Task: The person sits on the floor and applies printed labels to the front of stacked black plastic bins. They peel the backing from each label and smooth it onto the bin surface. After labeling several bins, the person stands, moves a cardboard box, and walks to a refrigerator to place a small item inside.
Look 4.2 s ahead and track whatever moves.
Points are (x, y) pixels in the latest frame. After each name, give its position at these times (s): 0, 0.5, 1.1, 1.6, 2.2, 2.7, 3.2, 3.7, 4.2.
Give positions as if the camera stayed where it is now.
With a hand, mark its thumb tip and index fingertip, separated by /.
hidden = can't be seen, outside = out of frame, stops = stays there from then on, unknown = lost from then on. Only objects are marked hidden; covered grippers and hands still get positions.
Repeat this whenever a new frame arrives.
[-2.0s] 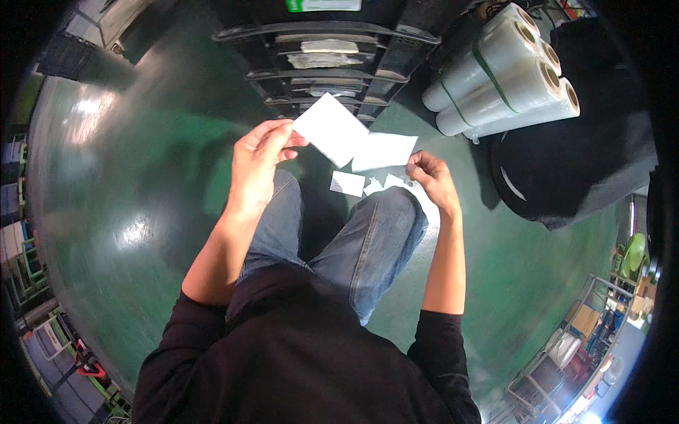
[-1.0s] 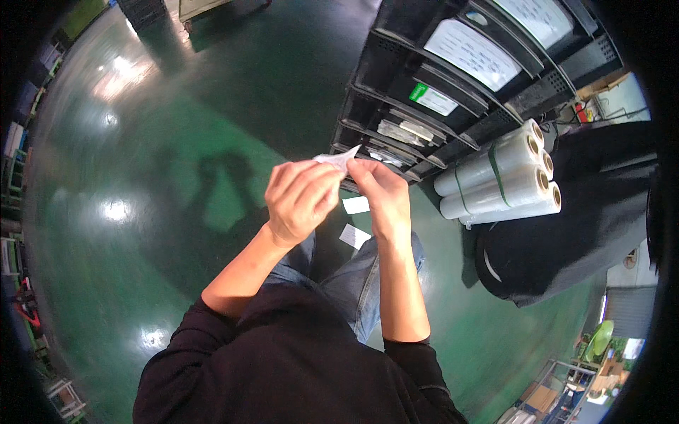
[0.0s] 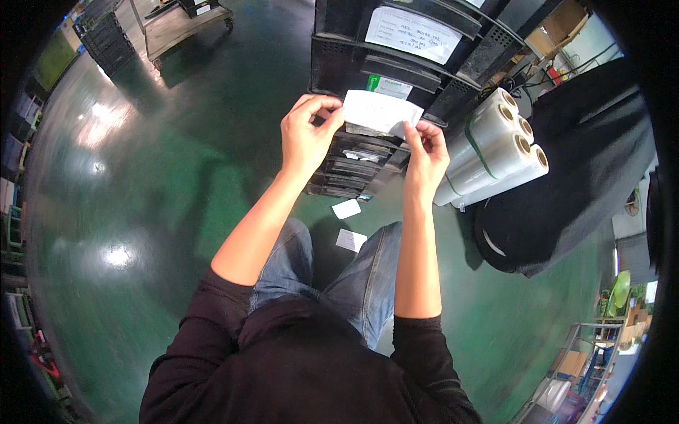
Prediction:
white handwritten label: (382, 112) (388, 91) (389, 90) (391, 89) (389, 90) (383, 89) (390, 90) stops
left hand: (341, 113)/(338, 107) (354, 91)/(349, 87) (357, 90)/(353, 90) (358, 91)/(354, 92) (355, 90)/(349, 90) (345, 91)/(328, 98) (368, 73)/(296, 24) (352, 89)/(322, 16) (370, 66)/(292, 18)
right hand: (407, 125)/(414, 125) (412, 102)/(418, 105) (410, 101)/(418, 103) (411, 99)/(419, 103) (411, 98)/(477, 114) (405, 98)/(466, 106) (418, 90)/(480, 98) (402, 104)/(489, 97) (392, 79)/(485, 98)

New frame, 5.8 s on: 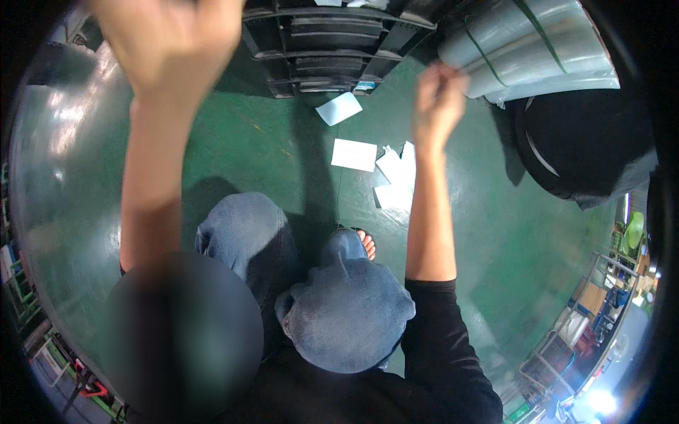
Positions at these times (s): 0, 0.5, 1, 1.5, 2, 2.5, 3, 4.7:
white handwritten label: (354, 155) (354, 156) (321, 116) (305, 96) (341, 124) (339, 125) (340, 122) (336, 134)
right hand: (423, 81)/(441, 74) (367, 159)/(375, 145) (372, 111)/(369, 106) (348, 126)/(340, 129) (345, 129)/(340, 124) (343, 131)/(340, 124) (344, 131)/(345, 127) (345, 142)/(345, 137)

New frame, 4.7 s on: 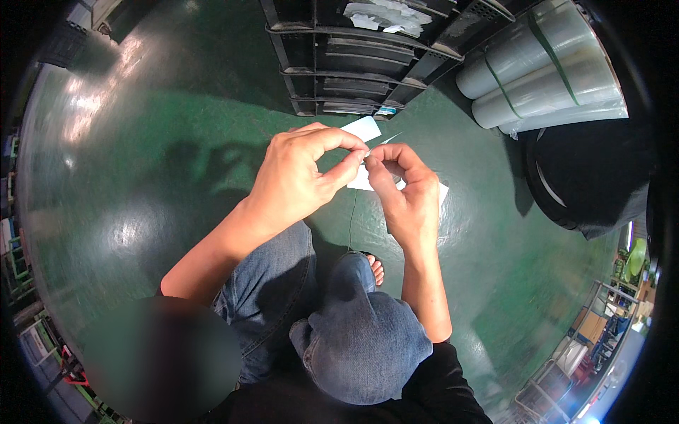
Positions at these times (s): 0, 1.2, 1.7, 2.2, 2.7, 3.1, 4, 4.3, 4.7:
white handwritten label: (366, 156) (314, 114) (355, 57) outside outside outside outside outside outside
left hand: (355, 157)/(359, 145) (295, 116)/(298, 113) (279, 96)/(182, 42) unknown
right hand: (371, 164)/(371, 158) (359, 139)/(357, 135) (394, 84)/(403, 84) outside outside outside outside outside outside

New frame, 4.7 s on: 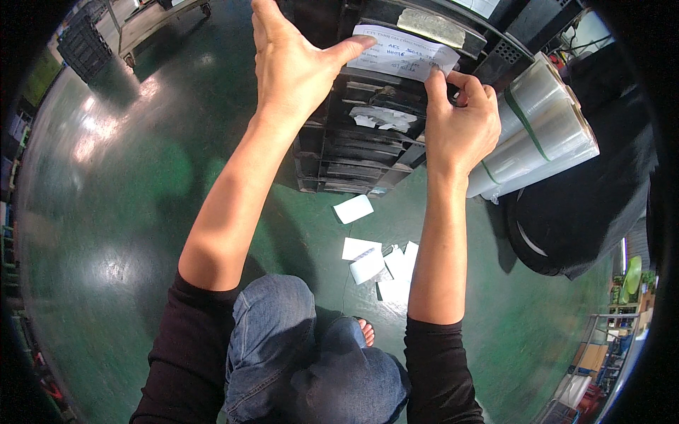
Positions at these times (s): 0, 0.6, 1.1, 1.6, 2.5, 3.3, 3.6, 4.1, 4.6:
left hand: (362, 35)/outside (360, 35)/outside (361, 36)/outside (357, 36)/outside (359, 33)/outside (213, 181)/(197, 152) (243, 217)/(245, 201) (291, 241)/(297, 230) (292, 243)/(298, 233)
right hand: (435, 75)/(447, 80) (433, 74)/(447, 81) (434, 75)/(449, 80) (434, 66)/(435, 67) (428, 76)/(432, 68) (384, 220)/(387, 214) (371, 254)/(380, 238) (370, 263)/(380, 250) (375, 273)/(383, 253)

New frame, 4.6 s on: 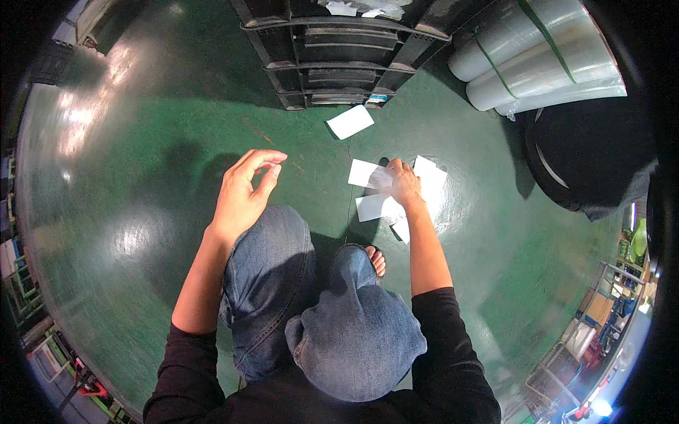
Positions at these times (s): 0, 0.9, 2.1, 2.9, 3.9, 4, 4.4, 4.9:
white handwritten label: (370, 176) (302, 162) (331, 133) (334, 125) (327, 136) (327, 137) (327, 136) (332, 133)
left hand: (277, 169)/(282, 157) (325, 148)/(326, 136) (330, 133)/(332, 125) (331, 146)/(331, 129) stops
right hand: (382, 192)/(390, 170) (363, 149)/(362, 147) (348, 139)/(338, 135) (348, 142)/(343, 137) (349, 145)/(344, 140) stops

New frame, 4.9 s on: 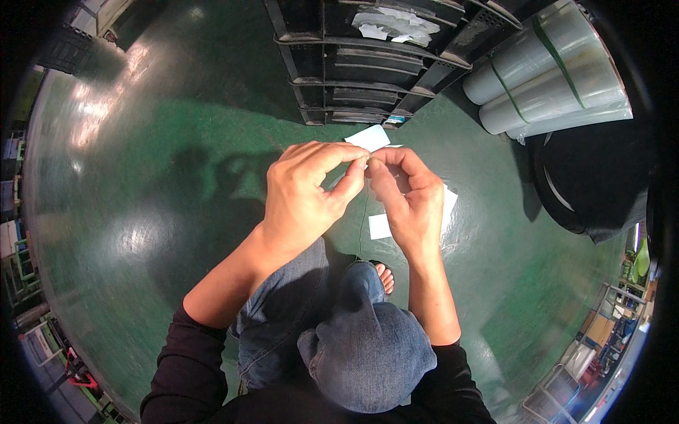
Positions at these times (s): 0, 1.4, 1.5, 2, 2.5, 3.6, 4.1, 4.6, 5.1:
white handwritten label: (367, 156) (365, 169) (366, 170) (322, 130) (343, 149) (375, 63) (388, 84) (398, 45) (397, 28)
left hand: (359, 165)/(359, 154) (360, 169)/(359, 159) (357, 168)/(357, 160) (298, 120)/(306, 122) (308, 130)/(316, 132) (318, 130)/(323, 100) (342, 77)/(326, 68) (316, 35)/outside (338, 22)/outside
right hand: (373, 167)/(372, 160) (371, 172)/(372, 166) (371, 172)/(372, 166) (394, 191)/(394, 191) (371, 174)/(376, 179) (381, 93)/(390, 89) (410, 106)/(423, 93) (413, 60)/(427, 49) (409, 40)/(435, 34)

